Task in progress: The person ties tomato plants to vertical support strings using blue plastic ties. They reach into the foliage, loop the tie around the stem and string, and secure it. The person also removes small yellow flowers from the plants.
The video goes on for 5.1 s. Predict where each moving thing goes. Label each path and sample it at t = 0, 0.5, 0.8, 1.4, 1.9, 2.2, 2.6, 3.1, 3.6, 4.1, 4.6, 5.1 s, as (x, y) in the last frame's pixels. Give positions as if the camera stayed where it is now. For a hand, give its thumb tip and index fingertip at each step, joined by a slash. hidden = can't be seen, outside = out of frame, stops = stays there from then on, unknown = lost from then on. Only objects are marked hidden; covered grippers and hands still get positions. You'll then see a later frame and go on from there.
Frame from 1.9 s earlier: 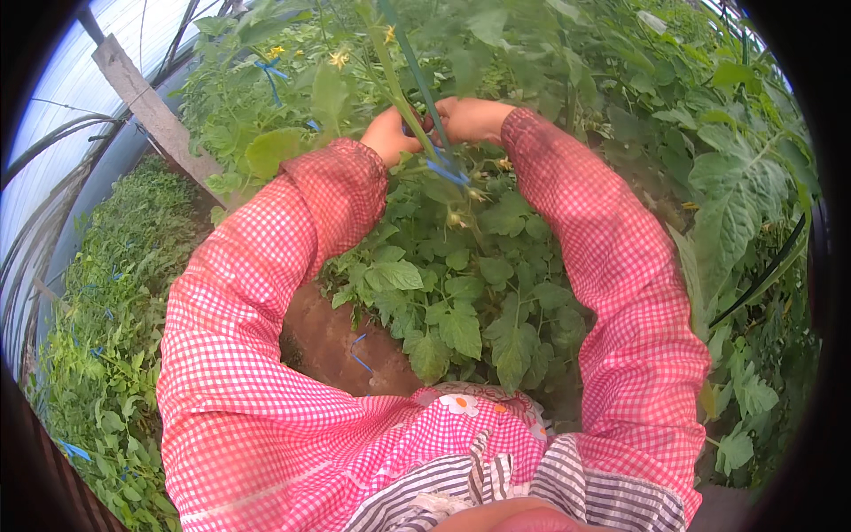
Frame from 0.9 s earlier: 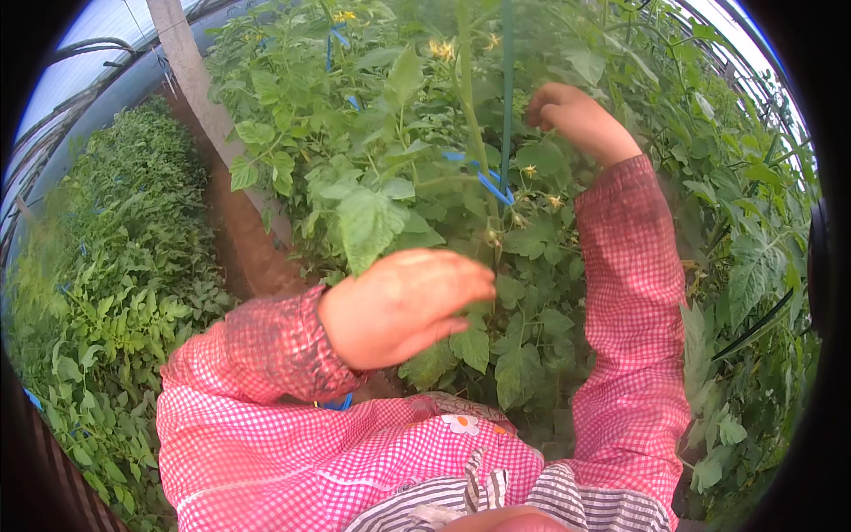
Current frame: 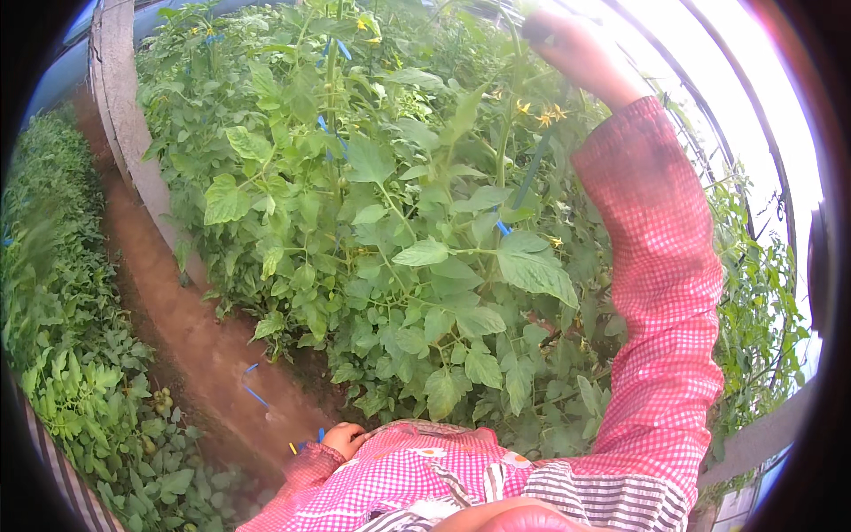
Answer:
blue plastic tie: hidden hidden hidden hidden hidden hidden (318, 416) (363, 407) (579, 349) (664, 324) (661, 318) (654, 213)
left hand: (367, 438)/(364, 432) (366, 444)/(363, 438) (361, 436)/(359, 431) (357, 449)/(356, 441) (335, 462)/(336, 454) (313, 434)/(314, 427) (309, 426)/(307, 413) (331, 423)/(318, 404) (361, 337)/(367, 321) (493, 149)/(481, 151) (504, 164)/(501, 158) (512, 149)/(525, 158)
right hand: (534, 51)/(540, 44) (555, 27)/(550, 14) (543, 22)/(532, 9) (544, 38)/(536, 31) unknown

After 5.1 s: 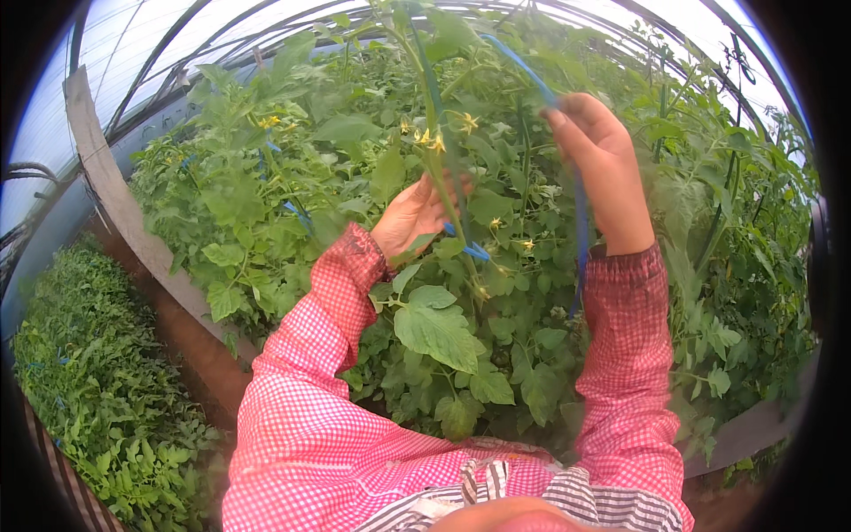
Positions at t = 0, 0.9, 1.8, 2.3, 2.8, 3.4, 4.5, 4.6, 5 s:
blue plastic tie: (577, 170) (488, 103) (524, 130) (506, 143) (531, 140) (493, 175) (426, 127) (428, 126) (441, 126)
left hand: (425, 175)/(453, 173) (447, 173)/(471, 186) (520, 19)/(526, 26) (539, 19)/(536, 37) outside (365, 109)/(363, 96) (394, 67)/(397, 75) (399, 68)/(402, 76) (432, 88)/(437, 86)
right hand: (555, 118)/(550, 114) (447, 18)/(447, 19) (508, 38)/(506, 41) (490, 95)/(502, 92) (506, 79)/(493, 76) (500, 179)/(503, 201) (479, 97)/(482, 92) (476, 97)/(476, 89) (469, 85)/(481, 76)

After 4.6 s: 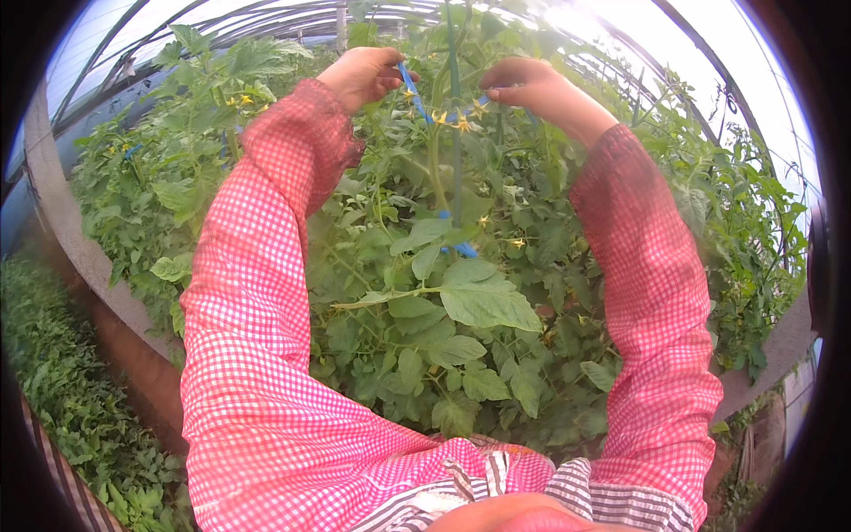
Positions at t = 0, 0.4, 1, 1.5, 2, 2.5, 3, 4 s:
blue plastic tie: (428, 117) (441, 118) (445, 126) (461, 124) (455, 115) (439, 124) (440, 127) (431, 103)
left hand: (402, 54)/(402, 62) (434, 79)/(437, 77) (455, 93)/(464, 83) (448, 77)/(451, 75) (447, 77)/(455, 76) (445, 68)/(457, 68) (442, 72)/(454, 74) (417, 91)/(418, 81)
right hand: (490, 93)/(485, 86) (483, 80)/(491, 73) (471, 70)/(483, 65) (491, 83)/(498, 78) (479, 71)/(490, 65) (455, 61)/(452, 52) (446, 53)/(447, 46) (442, 54)/(449, 49)

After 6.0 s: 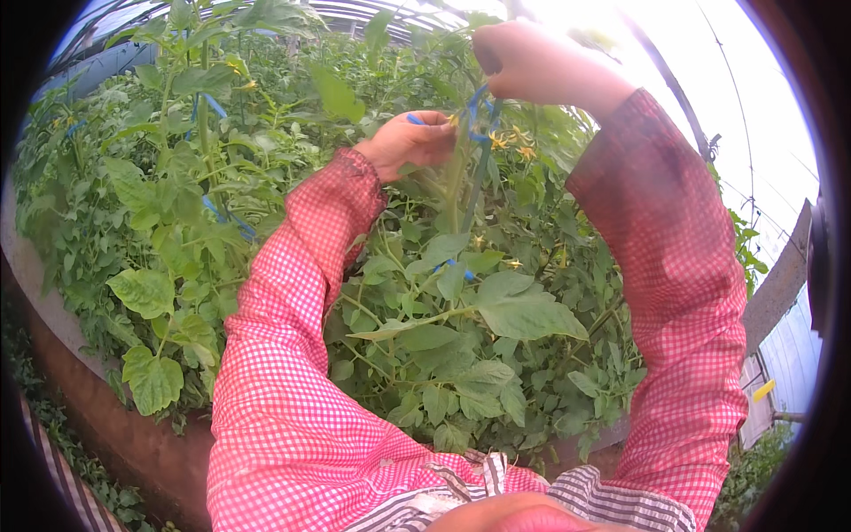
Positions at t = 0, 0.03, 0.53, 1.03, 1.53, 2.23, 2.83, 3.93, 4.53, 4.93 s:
blue plastic tie: (475, 117) (475, 117) (472, 114) (476, 111) (480, 111) (480, 105) (479, 102) (411, 134) (411, 134) hidden
left hand: (449, 124)/(455, 128) (447, 124)/(454, 128) (442, 70)/(446, 84) (462, 90)/(470, 81) (461, 88)/(457, 81) (469, 89)/(445, 76) (467, 79)/(438, 69) (247, 398)/(293, 337) (436, 502)/(427, 497) (451, 508)/(448, 497)
right hand: (496, 80)/(499, 68) (498, 80)/(501, 68) (484, 64)/(482, 53) (477, 55)/(461, 40) (478, 66)/(462, 57) (476, 64)/(468, 57) (482, 74)/(469, 63) (661, 339)/(661, 309) (529, 463)/(520, 460) (522, 477)/(514, 471)

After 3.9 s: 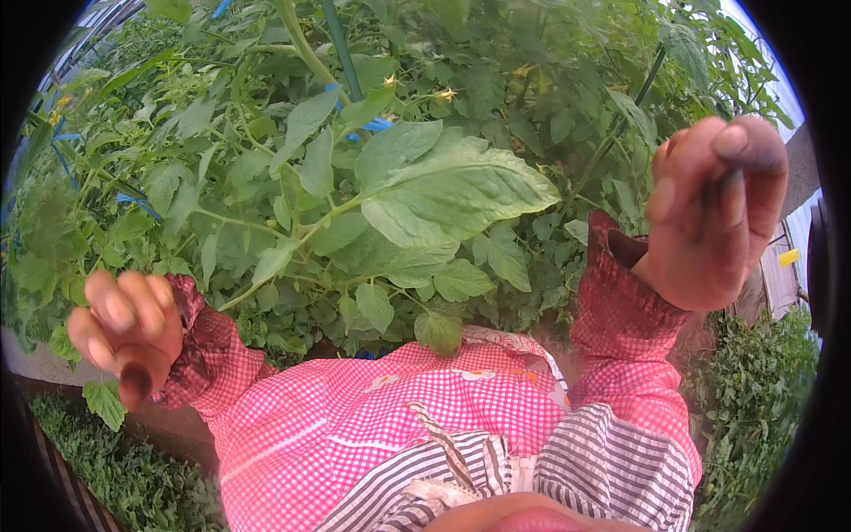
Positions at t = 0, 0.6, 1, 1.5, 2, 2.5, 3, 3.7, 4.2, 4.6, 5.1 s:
yellow plastic tie: hidden hidden hidden (436, 338) (436, 338) (436, 338) (444, 389) (434, 380) (402, 263) (391, 283) (462, 277)
left hand: (133, 431)/(107, 374) (463, 388)/(455, 383) (480, 392)/(475, 379) (427, 413)/(408, 406) (419, 424)/(412, 420) (446, 489)/(442, 485) (438, 438)/(429, 432) (432, 384)/(428, 375) (375, 244)/(356, 201) (368, 276)/(362, 225) (451, 266)/(464, 211)
right hand: (717, 211)/(708, 147) (546, 338)/(536, 334) (542, 354)/(532, 347) (513, 360)/(511, 355) (475, 341)/(474, 341) (444, 313)/(445, 319) (463, 386)/(466, 389) (448, 351)/(439, 349) (488, 307)/(481, 306) (491, 305)/(482, 303) (505, 300)/(497, 295)

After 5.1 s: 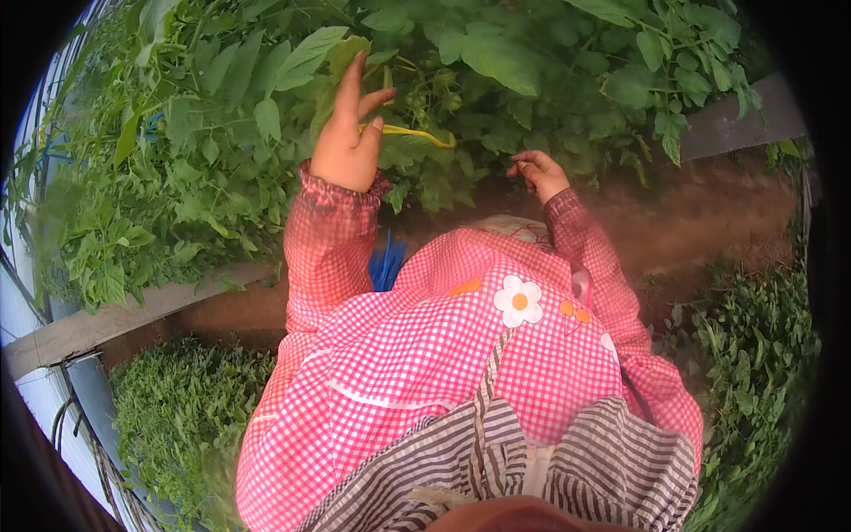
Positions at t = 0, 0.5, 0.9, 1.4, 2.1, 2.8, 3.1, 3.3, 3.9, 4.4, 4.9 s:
yellow plastic tie: (412, 133) (408, 136) (419, 152) (413, 205) (417, 199) (414, 198) (413, 201) (410, 200) (413, 202) (415, 126) hidden
left hand: (374, 123)/(358, 57) (375, 134)/(337, 77) (377, 131)/(349, 72) (376, 137)/(349, 79) (379, 134)/(351, 78) (391, 136)/(351, 78) (396, 140)/(351, 81) (397, 143)/(351, 81) (399, 150)/(361, 88) (393, 97)/(396, 66) (426, 93)/(431, 75)
right hand: (520, 164)/(512, 157) (490, 183)/(483, 179) (493, 186)/(486, 182) (491, 189)/(485, 185) (493, 187)/(485, 183) (492, 187)/(485, 183) (491, 187)/(484, 183) (489, 184)/(482, 181) (457, 129)/(455, 127) (416, 99)/(423, 99) (431, 107)/(440, 107)

